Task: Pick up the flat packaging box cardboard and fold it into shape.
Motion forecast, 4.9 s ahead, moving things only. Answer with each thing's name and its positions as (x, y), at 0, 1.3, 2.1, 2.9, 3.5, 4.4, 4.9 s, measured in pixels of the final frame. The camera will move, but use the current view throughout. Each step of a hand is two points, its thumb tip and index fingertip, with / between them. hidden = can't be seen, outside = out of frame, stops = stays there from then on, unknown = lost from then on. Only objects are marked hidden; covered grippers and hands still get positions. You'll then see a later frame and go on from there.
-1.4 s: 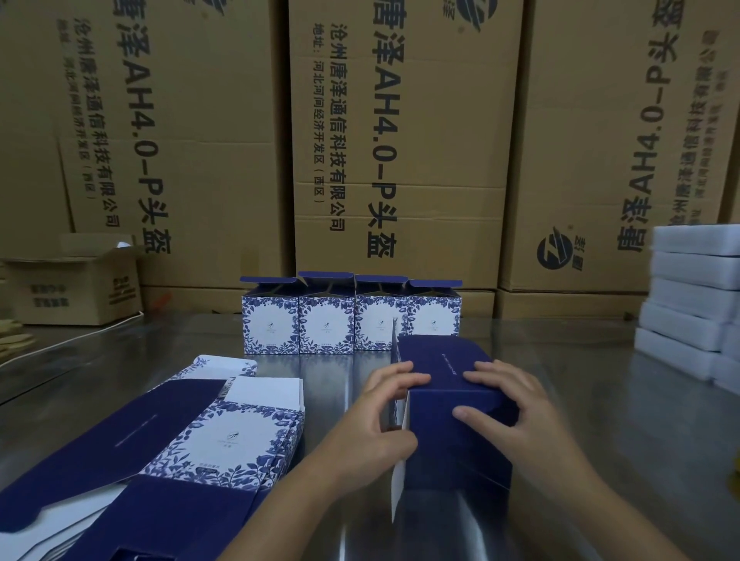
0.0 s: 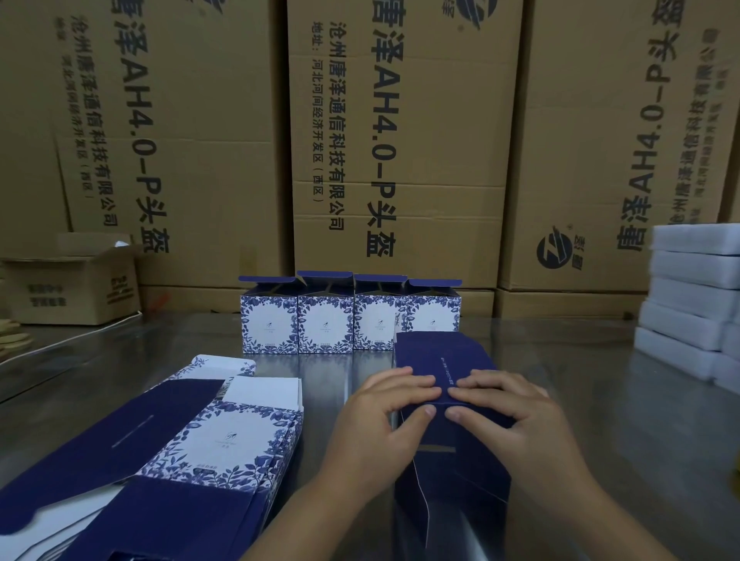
navy and white floral packaging box: (451, 416) (451, 417) (441, 415) (435, 411) (434, 412) (436, 415) (446, 416)
left hand: (430, 402)/(446, 384) (427, 396)/(440, 380) (418, 392)/(428, 377) (393, 390)/(408, 381) (415, 405)/(423, 402) (425, 409)/(441, 386) (377, 404)/(394, 417)
right hand: (448, 419)/(442, 394) (449, 415)/(447, 392) (465, 410)/(465, 391) (474, 403)/(468, 382) (458, 414)/(444, 396) (435, 444)/(441, 380) (450, 433)/(459, 377)

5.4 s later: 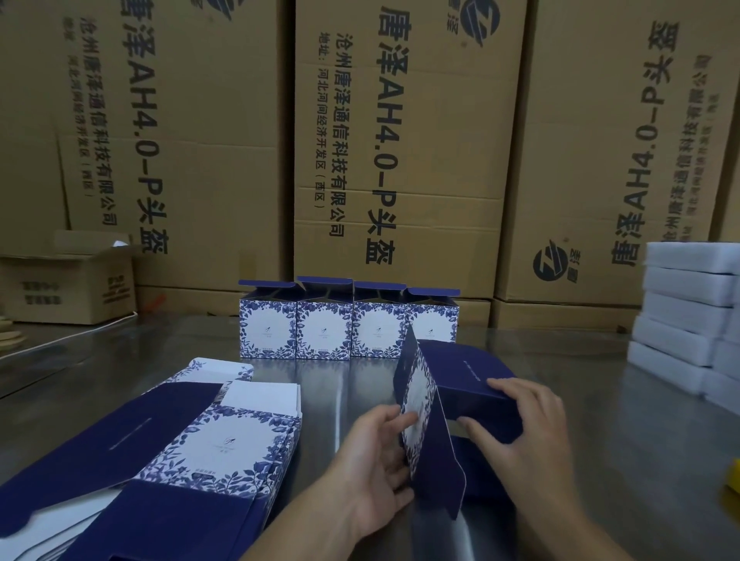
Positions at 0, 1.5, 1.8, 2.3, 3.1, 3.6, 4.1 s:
navy and white floral packaging box: (457, 420) (438, 417) (441, 419) (435, 419) (442, 423) stops
left hand: (407, 412)/(432, 415) (416, 412)/(412, 392) (422, 421)/(428, 385) (427, 417)/(423, 404) (441, 411)/(446, 400) (441, 412)/(451, 400) (427, 410)/(436, 394)
right hand: (462, 429)/(484, 384) (474, 410)/(468, 391) (466, 413)/(465, 389) (447, 429)/(456, 403) (445, 422)/(442, 407) (450, 423)/(450, 405) (459, 422)/(464, 403)

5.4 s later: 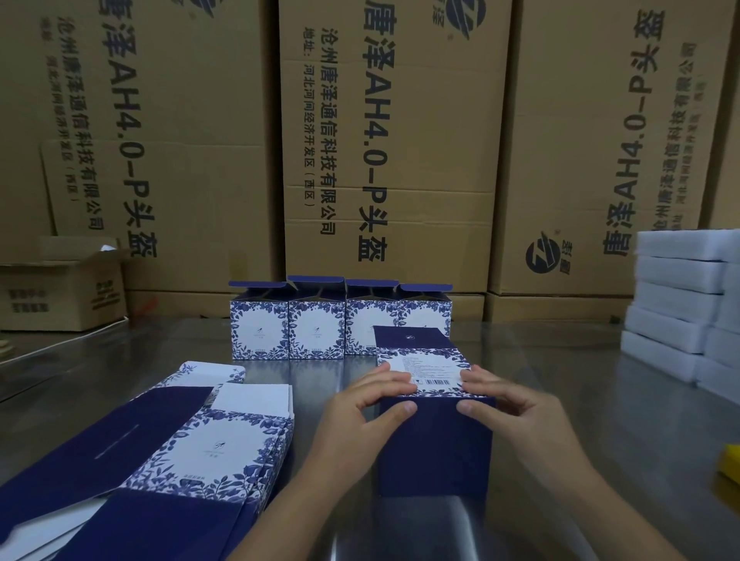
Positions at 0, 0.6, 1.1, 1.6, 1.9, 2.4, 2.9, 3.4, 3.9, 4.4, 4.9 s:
navy and white floral packaging box: (431, 412) (426, 410) (428, 415) (432, 417) (431, 419) (431, 412) (429, 413) (448, 402) (422, 368) (437, 402) (433, 402)
left hand: (412, 405)/(420, 390) (427, 434)/(403, 359) (421, 432)/(405, 376) (418, 426)/(404, 386) (414, 421)/(399, 383) (421, 447)/(402, 362) (418, 444)/(376, 351) (439, 429)/(387, 373) (393, 398)/(373, 351) (403, 402)/(384, 344) (389, 393)/(390, 344)
right hand: (459, 414)/(459, 392) (431, 456)/(461, 367) (436, 441)/(466, 374) (435, 435)/(470, 383) (436, 429)/(470, 384) (464, 404)/(467, 370) (482, 390)/(466, 366) (514, 379)/(498, 382) (485, 409)/(467, 382) (486, 384)/(453, 385) (507, 386)/(502, 387)

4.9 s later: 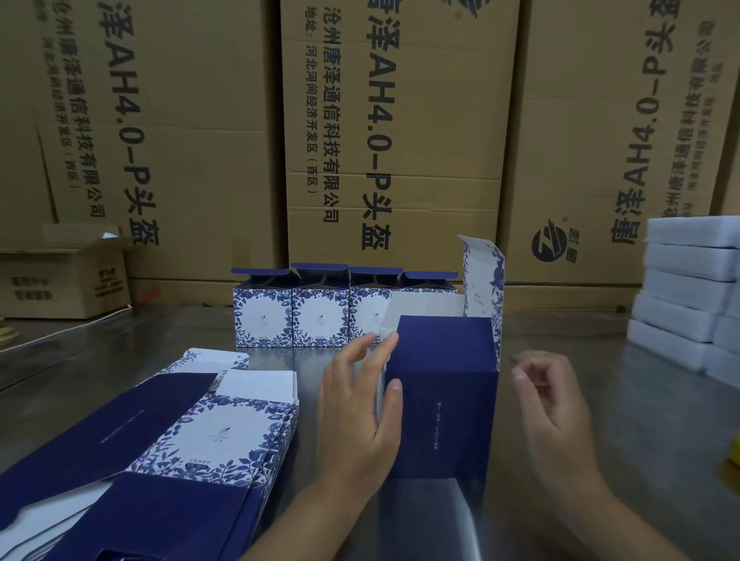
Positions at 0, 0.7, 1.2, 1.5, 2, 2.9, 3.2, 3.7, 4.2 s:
left hand: (395, 378)/(397, 329) (392, 378)/(404, 343) (397, 374)/(412, 354) (394, 374)/(410, 361) (395, 377)/(407, 376) (410, 382)/(415, 380) (421, 385)/(425, 379) (437, 391)/(437, 390) (442, 390)/(445, 385)
right hand: (516, 372)/(511, 373) (501, 382)/(482, 354) (482, 387)/(477, 365) (483, 384)/(474, 370) (478, 389)/(472, 383) (480, 386)/(466, 377) (473, 388)/(461, 374) (460, 396)/(446, 391) (464, 396)/(447, 392)

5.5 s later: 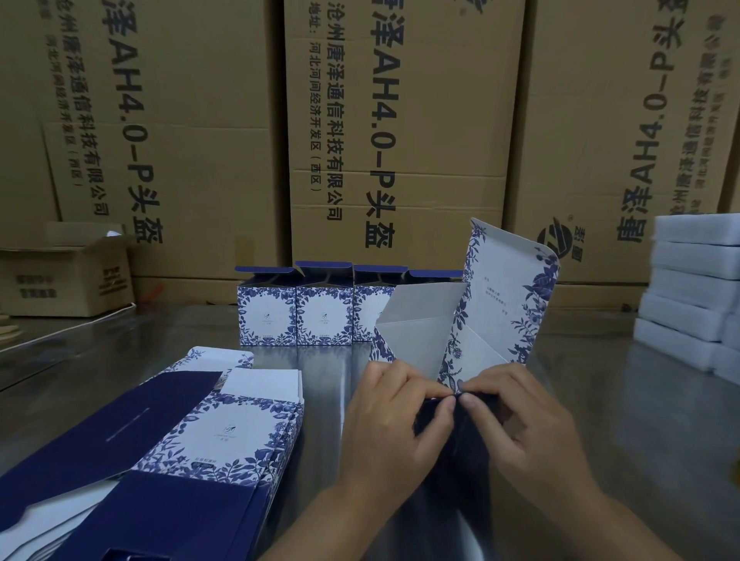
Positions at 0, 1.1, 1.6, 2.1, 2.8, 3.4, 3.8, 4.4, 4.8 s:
navy and white floral packaging box: (445, 391) (438, 390) (436, 390) (432, 390) (441, 391) (460, 408) (457, 403) (452, 414) (458, 413)
left hand: (446, 387)/(443, 389) (435, 385)/(436, 382) (426, 382)/(429, 384) (418, 381)/(418, 383) (435, 388)/(435, 384) (399, 378)/(397, 337) (379, 364)/(388, 339) (383, 363)/(402, 339) (389, 378)/(412, 357)
right hand: (470, 393)/(460, 393) (484, 389)/(468, 381) (491, 385)/(474, 377) (499, 379)/(478, 371) (472, 399)/(456, 375) (511, 376)/(503, 396) (514, 367)/(504, 371) (515, 358)/(491, 355) (538, 349)/(512, 350)

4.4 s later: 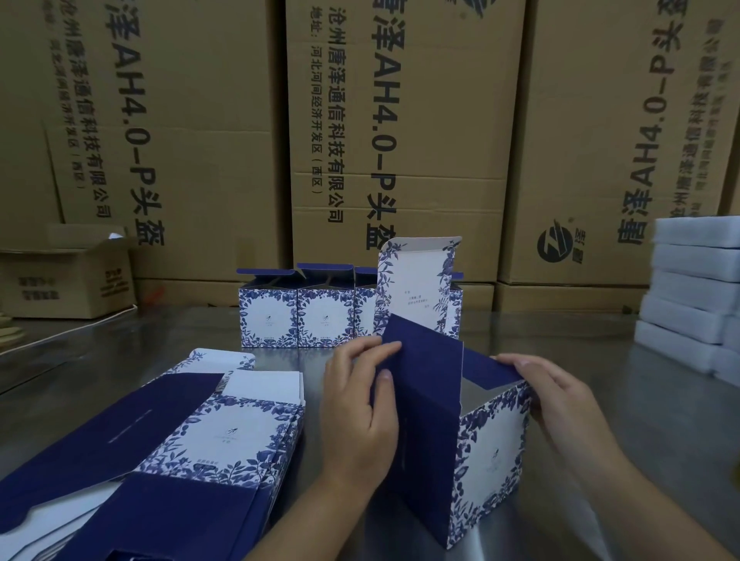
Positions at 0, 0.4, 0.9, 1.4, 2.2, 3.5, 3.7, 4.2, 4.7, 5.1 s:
navy and white floral packaging box: (453, 416) (459, 416) (454, 414) (457, 411) (455, 405) (471, 403) (473, 403) (476, 404) stops
left hand: (385, 365)/(403, 341) (390, 380)/(414, 359) (397, 377)/(413, 358) (386, 370)/(395, 350) (395, 366)/(403, 366) (428, 380)/(431, 380) (433, 382)/(436, 382) (439, 382)/(439, 389) (446, 387)/(448, 393) (449, 385)/(446, 391)
right hand: (516, 360)/(492, 358) (538, 352)/(512, 353) (473, 388)/(470, 383) (481, 389)/(473, 388) (487, 384)/(474, 377) (482, 381)/(473, 381) (480, 384)/(472, 384) (464, 390)/(460, 379) (464, 391)/(457, 390) (464, 392)/(460, 387)

